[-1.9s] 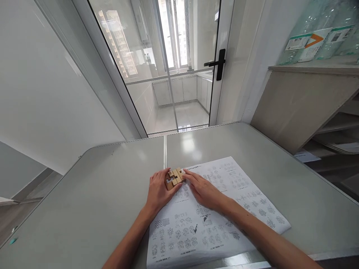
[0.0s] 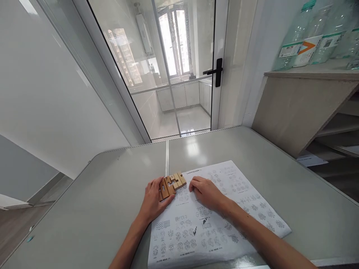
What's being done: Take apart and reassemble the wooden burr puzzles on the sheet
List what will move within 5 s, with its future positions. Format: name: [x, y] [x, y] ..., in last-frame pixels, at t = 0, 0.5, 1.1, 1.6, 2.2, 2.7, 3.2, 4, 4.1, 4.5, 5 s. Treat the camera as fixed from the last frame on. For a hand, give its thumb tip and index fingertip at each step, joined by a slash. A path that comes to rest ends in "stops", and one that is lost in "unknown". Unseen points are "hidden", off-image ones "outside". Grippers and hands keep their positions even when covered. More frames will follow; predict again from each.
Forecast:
dark flat slotted wooden piece: [163, 190] [163, 191] [162, 191] [160, 192] [165, 188] [159, 189] [168, 185] [169, 187] [169, 187] [169, 188] [190, 180]
dark flat notched wooden piece: [166, 188] [166, 189] [166, 189] [164, 189] [169, 187] [168, 186] [169, 187] [169, 189] [169, 190] [169, 190] [189, 183]
dark flat notched wooden piece: [170, 187] [170, 187] [170, 187] [170, 187] [170, 187] [170, 187] [170, 190] [170, 192] [169, 192] [169, 192] [189, 185]
left hand: [172, 195]/[166, 179] [173, 195]/[167, 178] [173, 196]/[166, 179] [171, 195]/[163, 179] [178, 195]/[170, 175] [164, 195]/[157, 178] [174, 194]/[167, 175] [174, 198]/[166, 176] [174, 198]/[166, 176] [174, 199]/[165, 176] [196, 194]/[186, 168]
right hand: [197, 187]/[192, 194] [197, 187]/[192, 194] [198, 187]/[192, 194] [198, 188]/[192, 194] [197, 188]/[192, 194] [197, 187]/[192, 194] [198, 187]/[192, 194] [198, 189]/[193, 195] [198, 188]/[193, 195] [198, 188]/[193, 195] [193, 176]/[190, 173]

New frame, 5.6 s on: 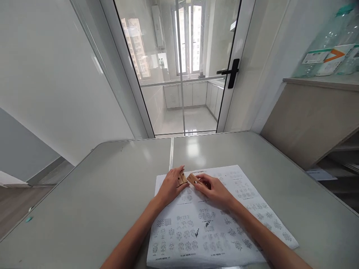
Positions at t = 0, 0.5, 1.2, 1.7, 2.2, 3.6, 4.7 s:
dark flat notched wooden piece: [194, 184] [191, 190] [194, 191] [194, 191] [195, 192] [197, 199] [197, 199]
pale notched wooden bar: [179, 179] [173, 179] [166, 180] stops
pale notched wooden bar: [182, 179] [176, 178] hidden hidden hidden hidden [172, 178]
pale notched wooden bar: [185, 177] [178, 176] hidden hidden hidden hidden [176, 174]
left hand: [188, 184]/[186, 167] [182, 181]/[180, 167] [190, 185]/[191, 187] [191, 185]/[191, 186] [192, 184]/[191, 187] [191, 181]/[188, 183] [190, 179]/[188, 183]
right hand: [195, 184]/[193, 180] [195, 191]/[192, 185] [196, 191]/[193, 187] [196, 192]/[193, 187] [198, 192]/[195, 181] [198, 187]/[203, 191] unknown

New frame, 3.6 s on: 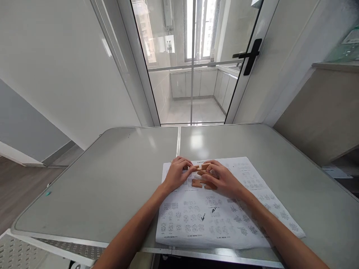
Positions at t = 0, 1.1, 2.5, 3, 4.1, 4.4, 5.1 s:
dark flat slotted wooden piece: [205, 167] hidden [214, 161] [214, 160] [211, 161] [211, 161] [207, 161]

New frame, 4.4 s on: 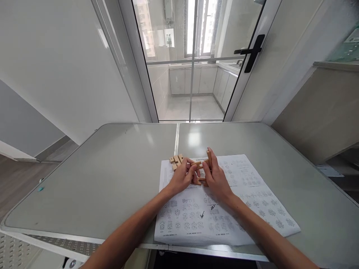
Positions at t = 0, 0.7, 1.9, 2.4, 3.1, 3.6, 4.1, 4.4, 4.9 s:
dark flat slotted wooden piece: [210, 158] [206, 158] [195, 152] [196, 153] [203, 171] [202, 178] [201, 181] [203, 182] [205, 180]
dark flat notched wooden piece: [201, 164] [202, 164] [195, 153] [196, 154] [203, 173] [205, 178] [206, 182] [207, 182] [209, 179]
dark flat notched wooden piece: [202, 181] [202, 181] [199, 183] [201, 177] [223, 154] [213, 170] [210, 176] [211, 175] [205, 177]
left hand: [197, 165]/[194, 168] [199, 166]/[197, 170] [189, 157]/[187, 161] [190, 158]/[187, 162] [194, 160]/[196, 167] [197, 163]/[198, 170] stops
right hand: [205, 163]/[208, 148] [205, 163]/[203, 149] [200, 176]/[203, 175] [199, 180]/[204, 183] [225, 151]/[219, 158] [215, 163]/[210, 169] [213, 168]/[211, 171] [213, 164]/[208, 170] [208, 166]/[209, 170]

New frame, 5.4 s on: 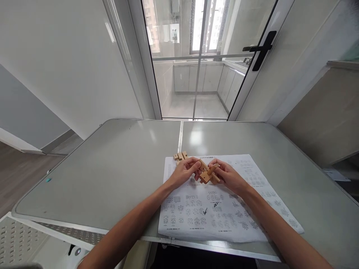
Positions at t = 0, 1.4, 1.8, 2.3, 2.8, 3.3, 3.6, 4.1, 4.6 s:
dark flat slotted wooden piece: [209, 174] [245, 152] stops
dark flat notched wooden piece: [212, 176] [244, 152] stops
dark flat notched wooden piece: [206, 176] [244, 154] stops
pale notched wooden bar: [177, 158] [177, 158] [179, 159] [185, 166] [191, 174] [190, 159] [193, 158] [195, 155] [196, 155]
pale notched wooden bar: [181, 156] [181, 156] [182, 158] [190, 164] [199, 167] stops
pale notched wooden bar: [185, 155] [185, 155] [186, 156] [193, 163] [204, 167] [212, 158] [213, 156] [212, 154] [216, 154]
left hand: [202, 164]/[204, 168] [204, 166]/[207, 168] [189, 158]/[184, 147] [198, 172]/[199, 155] [194, 182]/[200, 160] [190, 163]/[188, 161] [194, 162]/[193, 158] [194, 157]/[193, 155] [194, 156]/[193, 155]
right hand: [210, 165]/[211, 169] [223, 154]/[225, 153] [209, 161]/[209, 162] [207, 164]/[206, 164] [200, 175]/[200, 159] [207, 165]/[211, 151] [210, 164]/[213, 148] [215, 159]/[210, 147] [221, 151]/[209, 155]

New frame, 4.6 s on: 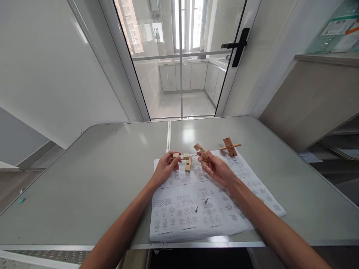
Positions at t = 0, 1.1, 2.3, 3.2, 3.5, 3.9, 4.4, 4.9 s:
pale notched wooden bar: [181, 156] [183, 163] [188, 154] [190, 153] [190, 154] [191, 155] [192, 156] [192, 159]
pale notched wooden bar: [201, 152] [190, 160] [196, 157] [198, 156] [198, 156] [195, 158] stops
left hand: [181, 156]/[181, 155] [182, 157]/[186, 161] [185, 158]/[188, 153] [189, 158]/[190, 163] [192, 161]/[189, 152] [195, 164]/[192, 153] [195, 168]/[194, 155] [196, 170]/[196, 161]
right hand: [207, 149]/[197, 154] [197, 158]/[190, 160] [197, 157]/[193, 158] [198, 156]/[199, 156] [198, 156]/[198, 156] [195, 160]/[195, 159] [196, 160]/[195, 160] [197, 161]/[198, 163]

